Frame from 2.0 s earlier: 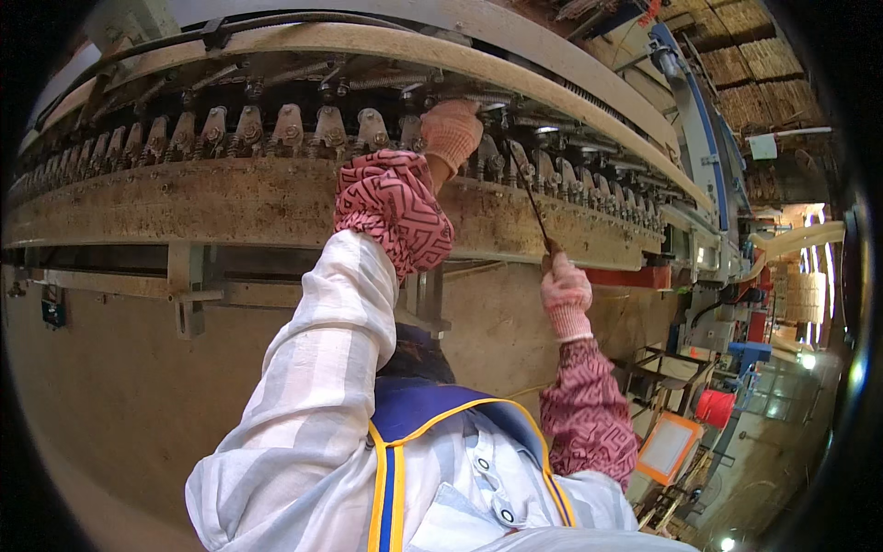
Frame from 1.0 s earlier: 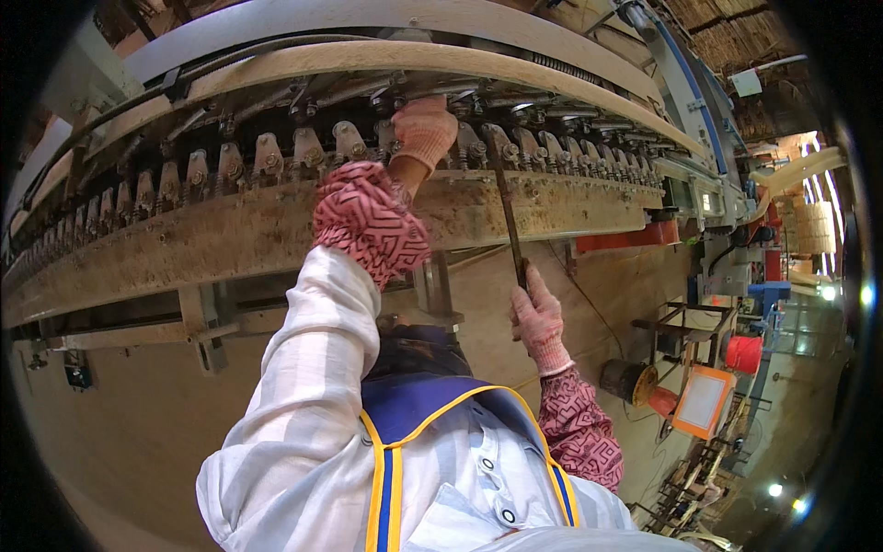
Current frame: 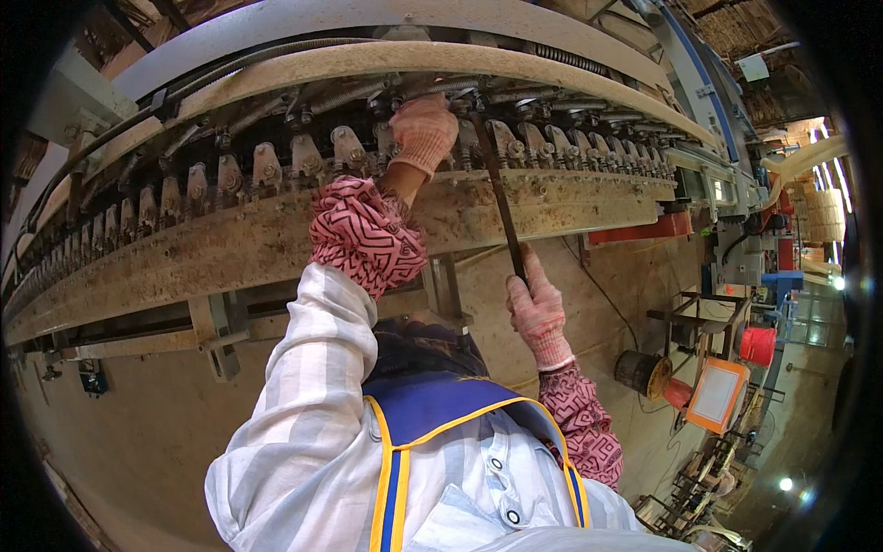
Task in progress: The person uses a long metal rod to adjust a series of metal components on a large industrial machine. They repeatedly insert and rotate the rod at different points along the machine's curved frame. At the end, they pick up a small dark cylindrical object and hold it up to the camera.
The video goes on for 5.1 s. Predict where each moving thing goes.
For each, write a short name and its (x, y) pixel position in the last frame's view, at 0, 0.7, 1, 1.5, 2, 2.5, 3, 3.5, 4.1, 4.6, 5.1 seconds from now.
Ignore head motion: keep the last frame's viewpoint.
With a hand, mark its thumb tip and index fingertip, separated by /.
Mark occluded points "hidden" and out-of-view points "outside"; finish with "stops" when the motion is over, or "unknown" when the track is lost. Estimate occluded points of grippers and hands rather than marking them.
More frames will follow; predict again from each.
long flat metal rod: (501, 200) (499, 201) (500, 199) (494, 190) (492, 188) (494, 189) (494, 189) (493, 189) (507, 187) (503, 180) (502, 223)
left hand: (438, 116)/(424, 113) (440, 122)/(431, 121) (447, 119)/(434, 124) (447, 112)/(432, 122) (433, 110)/(415, 115) (454, 112)/(444, 115) (460, 110)/(449, 104) (463, 119)/(443, 104) (473, 119)/(456, 95) (457, 107)/(440, 88) (451, 109)/(439, 95)
right hand: (514, 280)/(525, 246) (510, 281)/(520, 250) (513, 279)/(523, 246) (510, 270)/(518, 239) (508, 270)/(518, 238) (505, 269)/(515, 238) (504, 270)/(516, 238) (504, 270)/(515, 239) (522, 264)/(535, 233) (516, 253)/(525, 232) (496, 306)/(489, 317)

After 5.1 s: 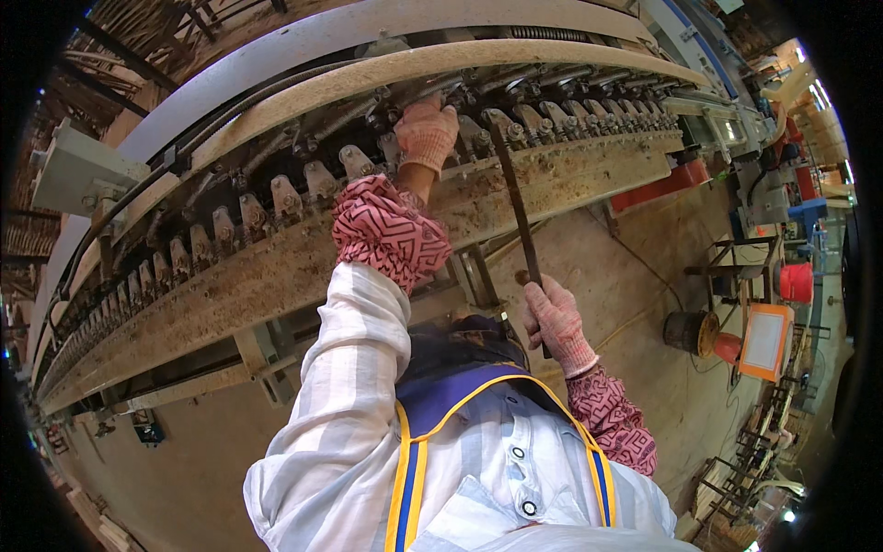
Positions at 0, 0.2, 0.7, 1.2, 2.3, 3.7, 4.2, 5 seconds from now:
long flat metal rod: (517, 204) (512, 208) (502, 196) (498, 187) (513, 165) (517, 181) (527, 171) (521, 159)
left hand: (446, 107)/(432, 97) (448, 102)/(432, 80) (451, 108)/(434, 92) (460, 107)/(432, 90) (469, 114)/(448, 100) stops
right hand: (527, 285)/(523, 298) (529, 299)/(521, 315) (531, 278)/(532, 251) (527, 268)/(524, 244) (568, 244)/(563, 235) (561, 256)/(557, 234) (581, 241)/(575, 223) (572, 224)/(575, 211)

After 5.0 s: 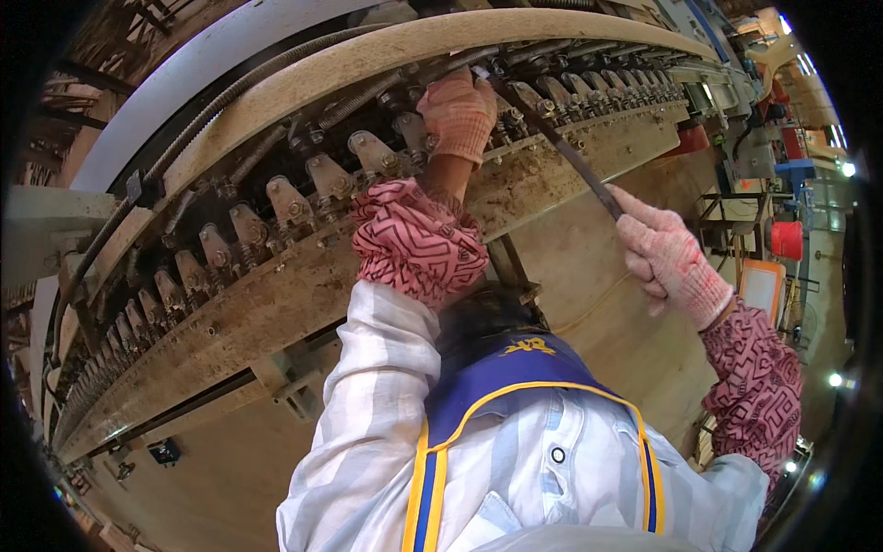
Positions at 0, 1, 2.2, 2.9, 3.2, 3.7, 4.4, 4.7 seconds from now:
long flat metal rod: (561, 146) (549, 162) (556, 170) (554, 168) (563, 162) (566, 147) (568, 150) (566, 166)
left hand: (488, 82)/(457, 65) (471, 81)/(442, 75) (449, 103)/(423, 78) (464, 83)/(437, 86) (484, 79)/(449, 74) (481, 85)/(458, 89) (488, 79)/(453, 75) (472, 81)/(448, 76)
right hand: (624, 223)/(616, 201) (605, 252)/(592, 226) (608, 258)/(595, 230) (609, 252)/(595, 225) (626, 241)/(609, 220) (638, 230)/(617, 210) (624, 223)/(612, 201) (628, 255)/(610, 232)

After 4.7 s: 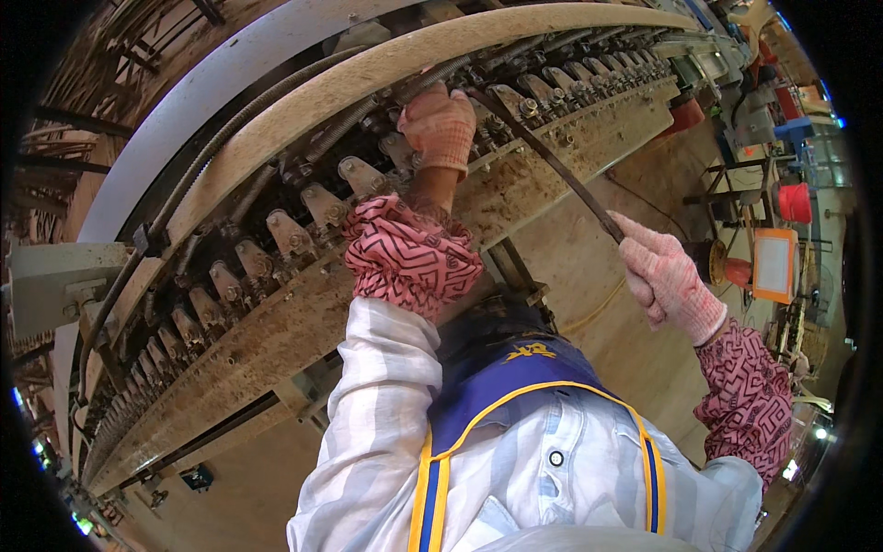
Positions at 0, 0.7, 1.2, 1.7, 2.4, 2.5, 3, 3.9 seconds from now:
long flat metal rod: (555, 163) (550, 161) (542, 159) (550, 157) (548, 157) (546, 159) (556, 160) (539, 175)
left hand: (455, 87)/(432, 85) (442, 90)/(419, 94) (436, 102)/(410, 101) (445, 93)/(432, 104) (457, 86)/(435, 77) (449, 89)/(430, 74) (453, 87)/(434, 77) (448, 83)/(421, 83)
right hand: (626, 246)/(608, 224) (615, 239)/(602, 214) (610, 236)/(597, 209) (619, 233)/(603, 214) (614, 232)/(597, 214) (607, 231)/(595, 208) (626, 233)/(584, 224) (600, 257)/(587, 230)

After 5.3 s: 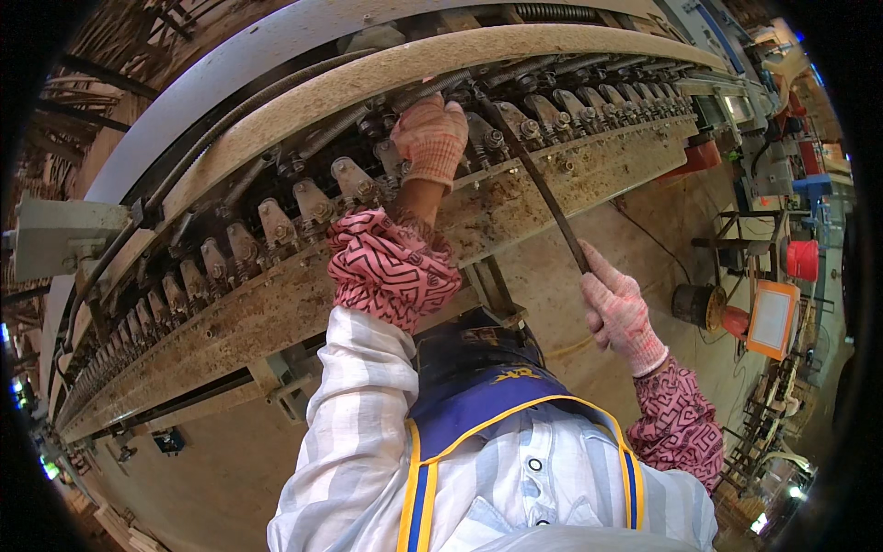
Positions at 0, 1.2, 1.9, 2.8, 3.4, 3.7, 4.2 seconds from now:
long flat metal rod: (537, 179) (512, 197) (533, 180) (537, 197) (543, 178) (540, 187) (533, 193)
left hand: (448, 104)/(427, 93) (465, 100)/(452, 115) (438, 114)/(430, 124) (470, 114)/(448, 115) (459, 101)/(446, 110) (464, 96)/(445, 111) (453, 102)/(434, 106)
right hand: (586, 278)/(580, 250) (546, 299)/(547, 264) (584, 275)/(578, 255) (578, 287)/(578, 262) (598, 266)/(578, 253) (588, 268)/(559, 255) (581, 284)/(574, 262)

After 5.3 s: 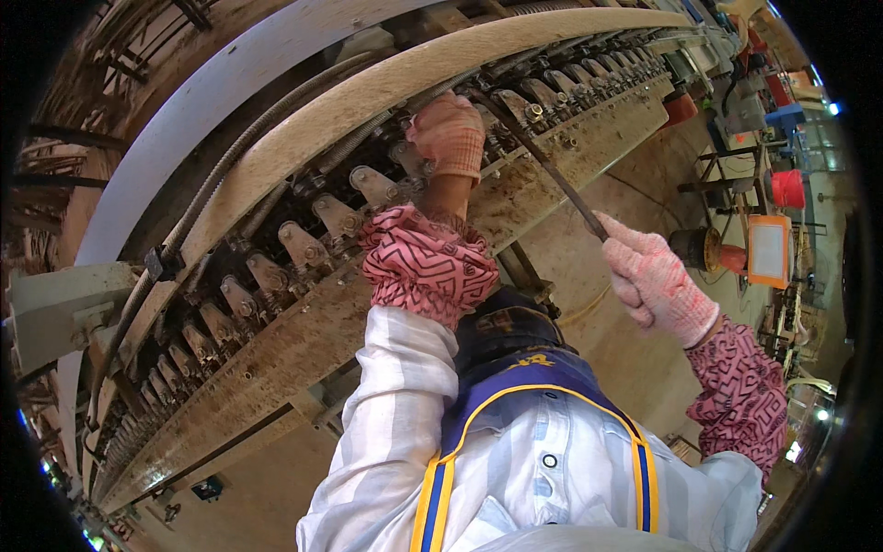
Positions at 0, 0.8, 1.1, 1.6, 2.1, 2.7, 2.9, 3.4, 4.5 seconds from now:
left hand: (441, 111)/(426, 110) (456, 95)/(437, 104) (469, 91)/(449, 100) (474, 96)/(437, 103) (469, 100)/(454, 109) (474, 94)/(452, 109) (473, 97)/(446, 115) (480, 96)/(450, 104) (467, 96)/(436, 93)
right hand: (610, 246)/(595, 226) (600, 257)/(589, 234) (601, 252)/(589, 231) (603, 250)/(592, 229) (614, 248)/(604, 226) (617, 240)/(603, 223) (626, 224)/(608, 216) (605, 241)/(595, 224) (611, 245)/(600, 223)

